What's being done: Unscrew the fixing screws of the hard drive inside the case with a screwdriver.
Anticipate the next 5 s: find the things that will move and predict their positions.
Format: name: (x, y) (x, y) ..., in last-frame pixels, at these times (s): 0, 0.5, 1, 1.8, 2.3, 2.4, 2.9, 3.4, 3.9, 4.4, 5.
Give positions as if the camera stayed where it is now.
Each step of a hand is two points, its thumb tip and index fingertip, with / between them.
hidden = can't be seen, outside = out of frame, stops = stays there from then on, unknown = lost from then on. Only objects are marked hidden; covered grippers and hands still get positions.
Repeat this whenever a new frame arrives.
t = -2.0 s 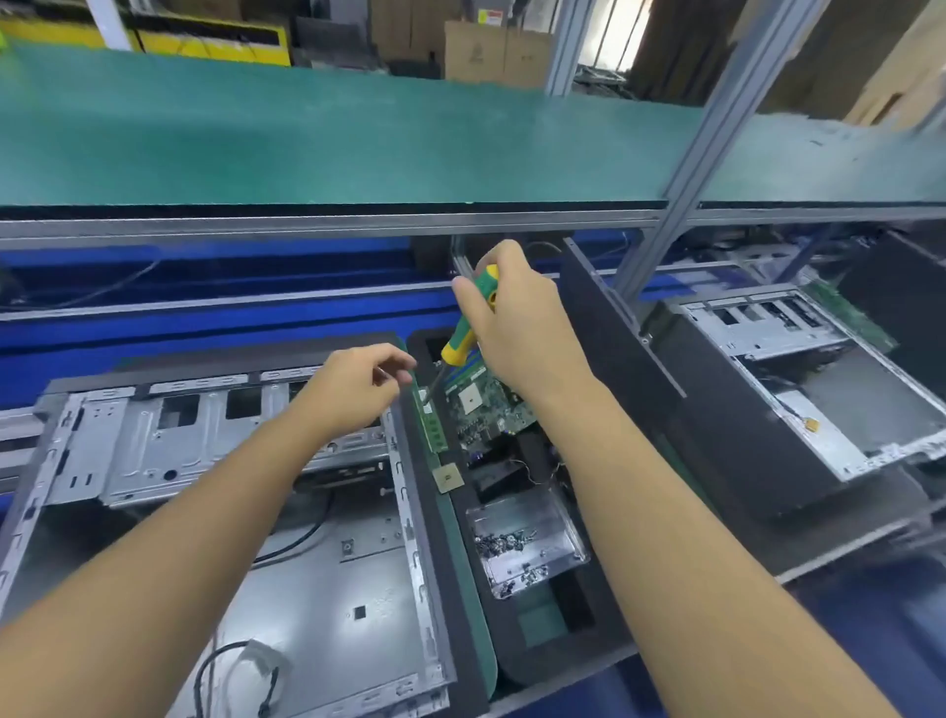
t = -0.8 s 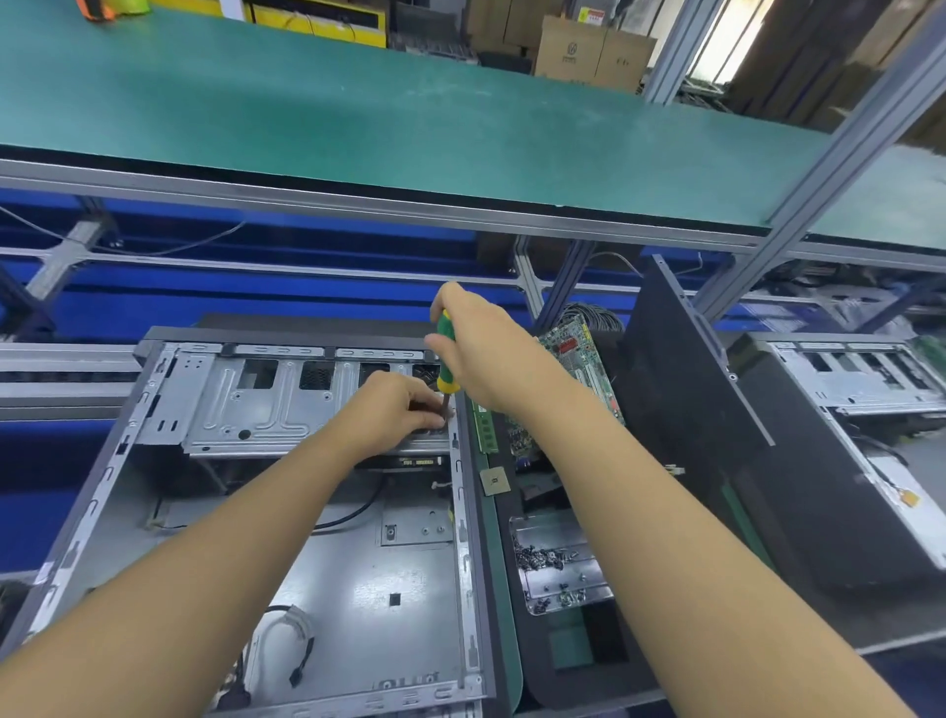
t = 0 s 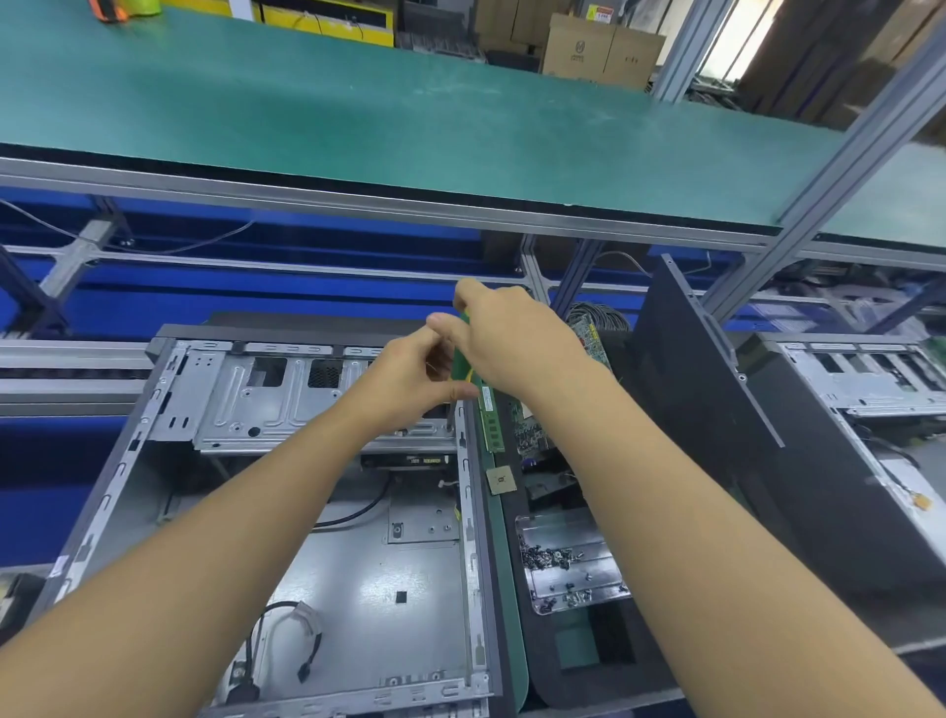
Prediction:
green and yellow screwdriver: (463, 369) (461, 333) (459, 350) (457, 377) stops
left hand: (476, 388)/(458, 362) (475, 383)/(467, 367) (475, 389)/(467, 377) (457, 401)/(464, 372) (450, 401)/(460, 369) (462, 403)/(454, 369) (464, 401)/(458, 372) (470, 403)/(459, 378) (469, 404)/(457, 378) (475, 402)/(461, 383) (480, 399)/(474, 372)
right hand: (437, 313)/(466, 310) (429, 324)/(464, 316) (433, 321)/(470, 310) (458, 346)/(445, 328) (454, 360)/(427, 328) (423, 351)/(432, 324) (424, 341)/(445, 314) (420, 328)/(458, 311) (427, 328)/(466, 303) (423, 333)/(456, 308) (435, 321)/(466, 304)

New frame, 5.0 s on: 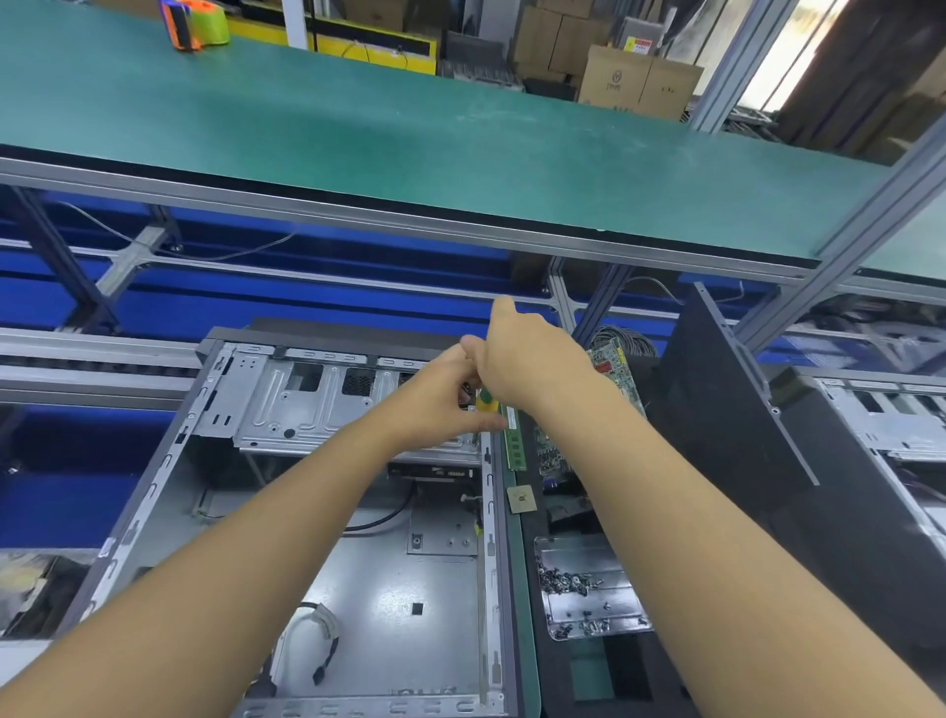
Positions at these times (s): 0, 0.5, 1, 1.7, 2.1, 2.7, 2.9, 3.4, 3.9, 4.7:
green and yellow screwdriver: (486, 397) (483, 397) (475, 383) (501, 380) (500, 382) (488, 386) (493, 386) (419, 378) (400, 385) (403, 386)
left hand: (509, 416)/(504, 388) (508, 418)/(497, 393) (507, 426)/(501, 403) (472, 431)/(474, 432) (477, 424)/(462, 430) (467, 443)/(472, 447) (470, 445)/(473, 439) (396, 431)/(413, 420) (388, 423)/(402, 421) (430, 457)/(423, 467)
right hand: (470, 337)/(500, 323) (465, 341)/(494, 327) (462, 360)/(486, 346) (494, 353)/(497, 337) (497, 354)/(499, 336) (481, 358)/(488, 344) (486, 359)/(497, 345) (416, 355)/(430, 341) (383, 362)/(411, 344) (367, 333)/(399, 345)

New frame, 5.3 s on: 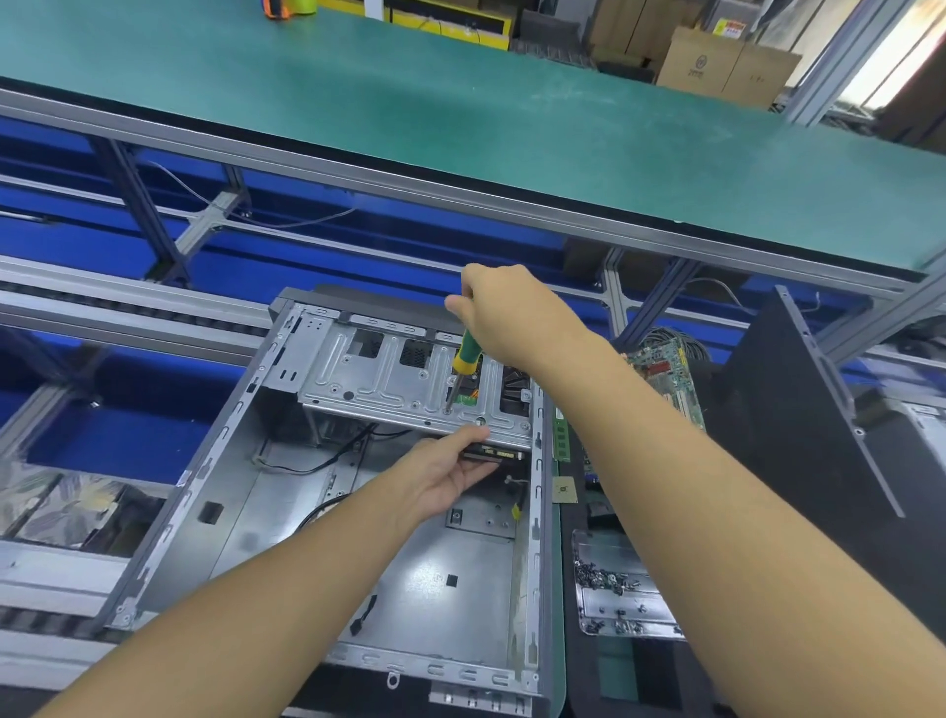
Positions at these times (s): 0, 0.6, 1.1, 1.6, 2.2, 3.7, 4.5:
left hand: (493, 436)/(488, 436) (492, 434)/(489, 434) (494, 436)/(490, 437) (494, 435)/(491, 437) (494, 434)/(491, 436) (493, 428)/(479, 435) (454, 411)/(438, 407)
right hand: (450, 296)/(473, 303) (467, 326)/(446, 310) (438, 312)/(438, 299) (450, 298)/(462, 279) (455, 325)/(440, 306) (457, 298)/(459, 299) (466, 326)/(434, 312)

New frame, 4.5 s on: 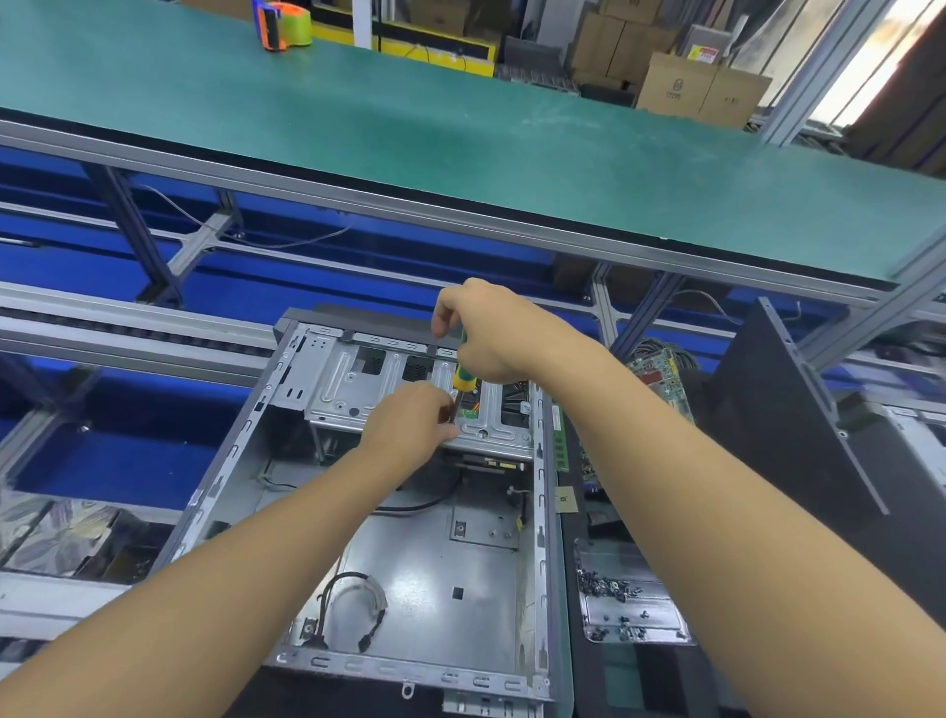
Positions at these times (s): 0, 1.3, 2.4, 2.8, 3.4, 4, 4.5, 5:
green and yellow screwdriver: (466, 375) (717, 433) (562, 347) (565, 352) (550, 359) stops
left hand: (458, 424)/(442, 420) (632, 565)/(646, 573) (488, 458)/(470, 502) (484, 440)/(485, 443) stops
right hand: (470, 342)/(439, 329) (736, 409)/(729, 389) (568, 300)/(571, 301) (572, 305)/(575, 307) (526, 322)/(554, 313) (547, 313)/(573, 310) (543, 323)/(572, 320) (543, 300)/(568, 308)

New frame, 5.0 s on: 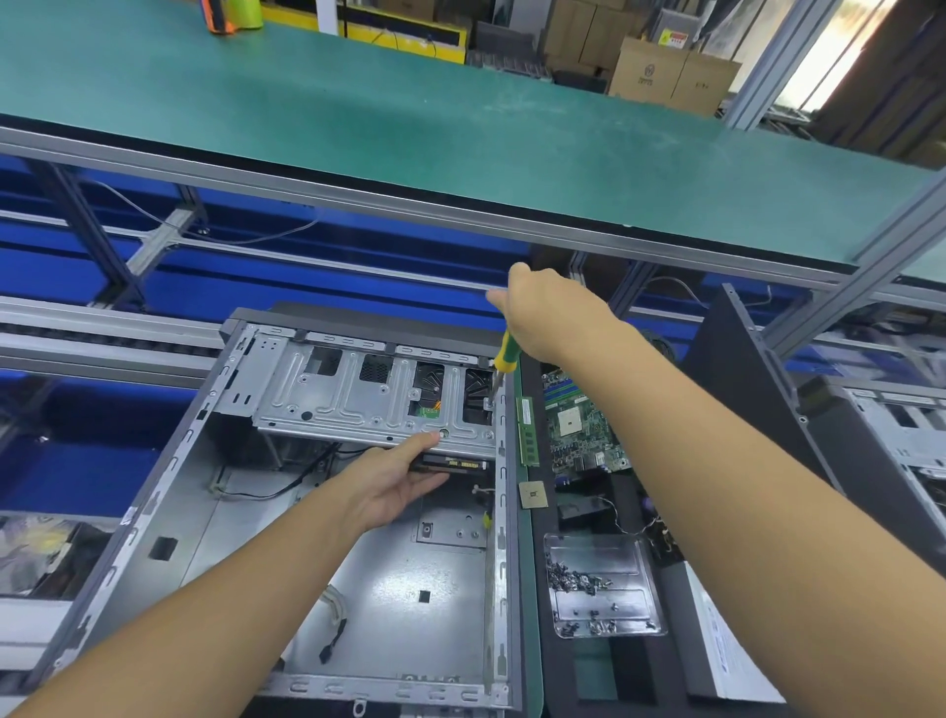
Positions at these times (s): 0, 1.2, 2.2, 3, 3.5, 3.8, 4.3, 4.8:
left hand: (445, 436)/(442, 443) (442, 434)/(442, 446) (450, 461)/(449, 470) (453, 461)/(449, 471) (453, 460)/(449, 470) (452, 461)/(450, 469) (452, 461)/(449, 469) (451, 465)/(440, 460)
right hand: (496, 293)/(524, 301) (493, 297)/(525, 296) (513, 323)/(506, 320) (519, 300)/(519, 298) (515, 314)/(512, 315) (485, 302)/(504, 305) (475, 295)/(538, 305) (489, 314)/(525, 294)

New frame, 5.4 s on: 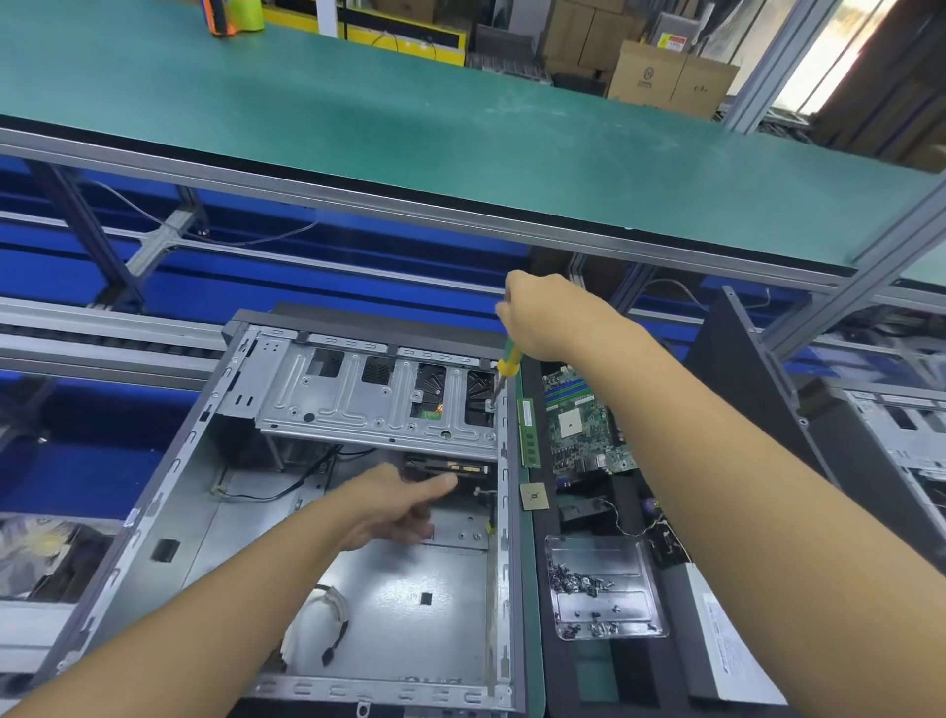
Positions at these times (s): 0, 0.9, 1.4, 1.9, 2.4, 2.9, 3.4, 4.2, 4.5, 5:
green and yellow screwdriver: (510, 358) (514, 363) (517, 345) (639, 384) (711, 496) (678, 436) (529, 383) (525, 385) (521, 387) (525, 378)
black hard drive: (448, 468) (448, 468) (448, 468) (448, 468) (448, 468) (448, 468) (448, 468) (443, 466) (443, 467) (473, 473)
left hand: (460, 481)/(429, 502) (492, 400)/(484, 398) (490, 400)/(477, 404) (575, 475)/(578, 479) (591, 560)/(592, 566) (610, 506)/(607, 517) (449, 503)/(431, 504) (464, 466)/(457, 467) (464, 465)/(459, 465) (478, 474)/(453, 488)
right hand: (515, 306)/(512, 311) (522, 314)/(512, 280) (531, 305)/(506, 292) (664, 344)/(647, 329) (725, 450)/(733, 443) (672, 407)/(701, 392) (522, 340)/(543, 334) (517, 348)/(535, 341) (513, 350)/(533, 341) (525, 338)/(542, 332)

